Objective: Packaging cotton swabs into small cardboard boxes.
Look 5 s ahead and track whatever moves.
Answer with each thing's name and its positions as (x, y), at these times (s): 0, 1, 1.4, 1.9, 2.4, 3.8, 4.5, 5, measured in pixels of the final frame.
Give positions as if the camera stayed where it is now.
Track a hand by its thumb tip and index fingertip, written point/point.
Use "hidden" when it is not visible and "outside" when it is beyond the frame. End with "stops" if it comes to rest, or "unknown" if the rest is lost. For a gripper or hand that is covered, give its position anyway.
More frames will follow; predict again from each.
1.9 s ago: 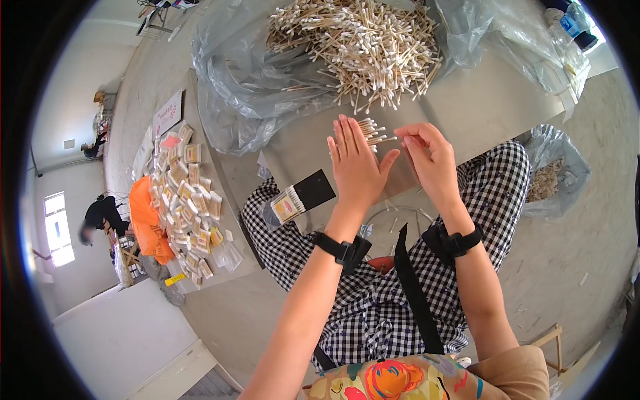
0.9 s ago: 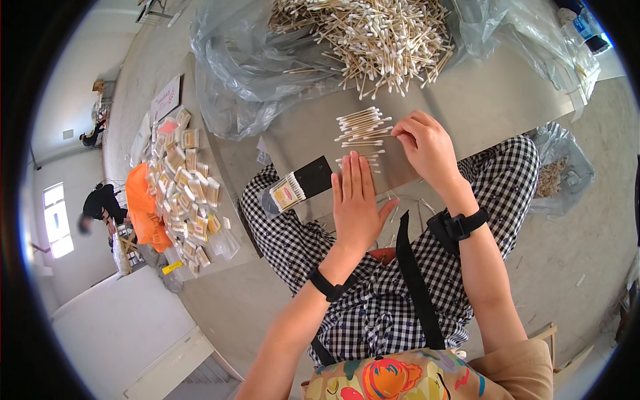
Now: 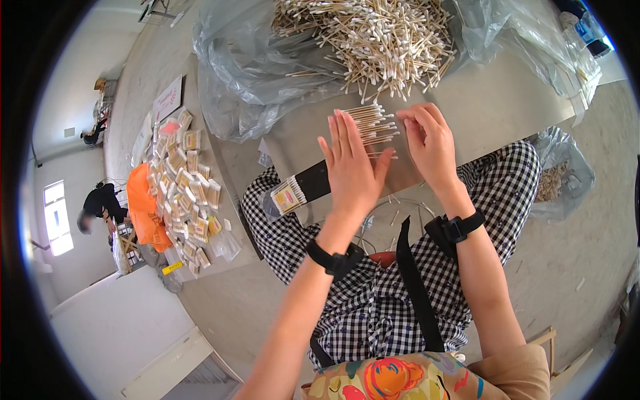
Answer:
first bunch of cotton swabs: (370, 128) (369, 145) stops
left hand: (393, 154)/(344, 116) (352, 146)/(349, 144) (344, 140)/(341, 137) (341, 148)/(339, 139) (344, 179)/(348, 165) (366, 180)/(364, 155) (317, 140)/(316, 123) (318, 130)/(320, 112)
right hand: (410, 121)/(403, 117) (407, 123)/(400, 119) (401, 125)/(393, 120) (390, 132)/(389, 128) (394, 128)/(393, 124) (583, 166)/(588, 155) (409, 111)/(400, 96) (398, 103)/(383, 91)

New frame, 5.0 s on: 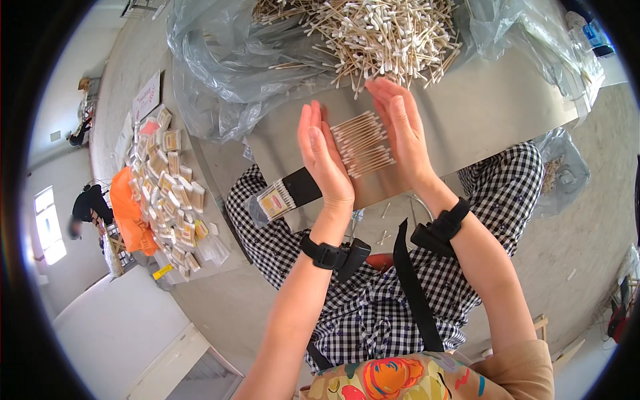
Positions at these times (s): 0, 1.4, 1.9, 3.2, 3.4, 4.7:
first bunch of cotton swabs: (361, 144) (362, 161) (359, 162) (369, 145) stops
left hand: (305, 129)/(306, 106) (314, 153)/(318, 120) (330, 165)/(321, 131) (400, 168)/(351, 124) stops
right hand: (393, 97)/(376, 83) (386, 115)/(371, 99) (384, 141)/(377, 110) (406, 155)/(399, 151) (406, 162)/(399, 160) (404, 158)/(395, 159)

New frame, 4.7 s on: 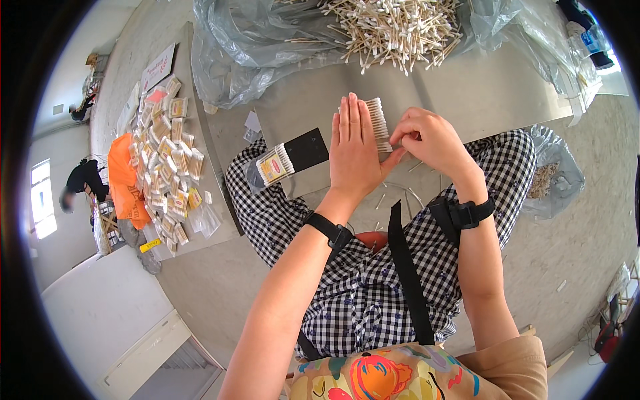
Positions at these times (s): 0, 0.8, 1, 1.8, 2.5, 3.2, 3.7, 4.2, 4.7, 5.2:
first bunch of cotton swabs: (375, 125) (375, 125) (375, 126) (374, 126) (375, 126) (365, 138) (331, 146) stops
right hand: (406, 139)/(397, 140) (406, 131)/(395, 130) (407, 130)/(395, 130) (406, 125)/(393, 121) (396, 118)/(389, 116) (374, 109)/(366, 80) (335, 121)/(319, 94) (324, 128)/(310, 105) stops

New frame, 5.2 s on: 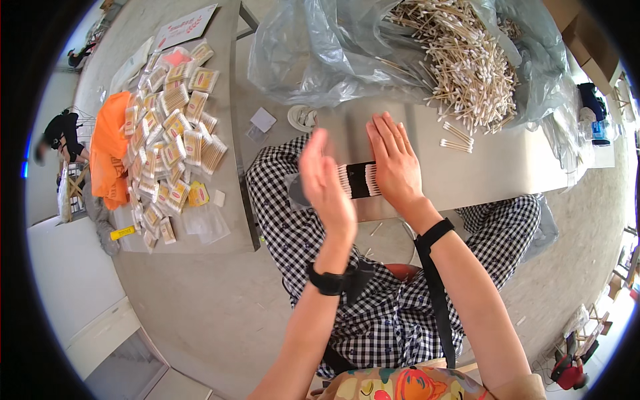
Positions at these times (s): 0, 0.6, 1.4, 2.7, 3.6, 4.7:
first bunch of cotton swabs: (374, 179) (342, 184) hidden hidden hidden hidden
swab packet with yellow label: (340, 182) (330, 188) (329, 184) (323, 187) stops
left hand: (322, 157)/(313, 135) (317, 153)/(319, 174) (300, 153)/(305, 178) (226, 151)/(184, 133) (197, 128)/(171, 118) (220, 206)/(205, 199)
right hand: (376, 152)/(368, 124) (353, 154)/(339, 125) unknown

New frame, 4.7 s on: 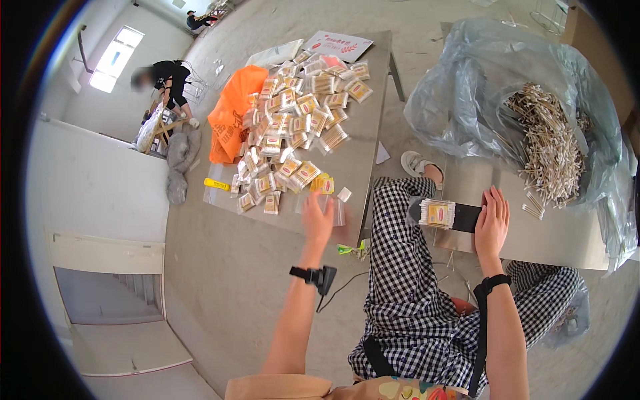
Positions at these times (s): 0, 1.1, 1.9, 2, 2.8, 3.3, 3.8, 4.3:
second bunch of cotton swabs: (533, 207) (533, 207) (533, 204) (531, 205) (514, 223) (517, 213) (508, 216) (514, 220)
left hand: (334, 202)/(323, 191) (329, 172)/(313, 166) (496, 268)/(504, 234) (498, 267)/(507, 234) (495, 231)/(504, 220) (496, 233)/(503, 225) (496, 229)/(503, 202) (494, 225)/(499, 212)

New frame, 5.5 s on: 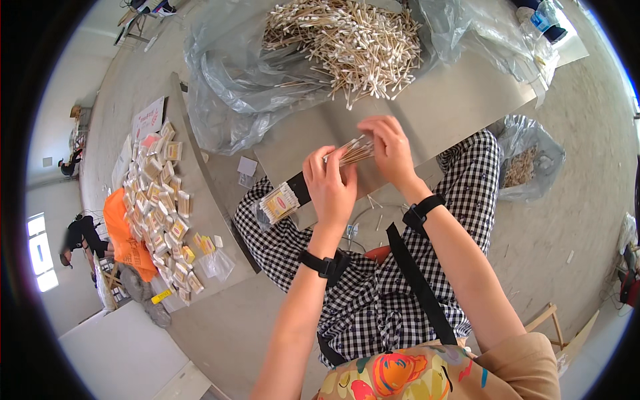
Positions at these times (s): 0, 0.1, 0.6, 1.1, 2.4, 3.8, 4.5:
second bunch of cotton swabs: (356, 150) (359, 150) (351, 132) (348, 139) (351, 141) (350, 147) (345, 149)
left hand: (354, 167)/(344, 151) (369, 169)/(349, 143) (379, 157)/(344, 125) (365, 146)/(324, 117) (381, 166)/(347, 133) (325, 147)/(322, 144) (326, 153)/(324, 150)
right hand: (370, 137)/(361, 134) (379, 129)/(372, 123) (384, 127)/(376, 123) (384, 126)/(377, 122) (383, 126)/(376, 122) (380, 128)/(376, 126) (353, 145)/(344, 133)

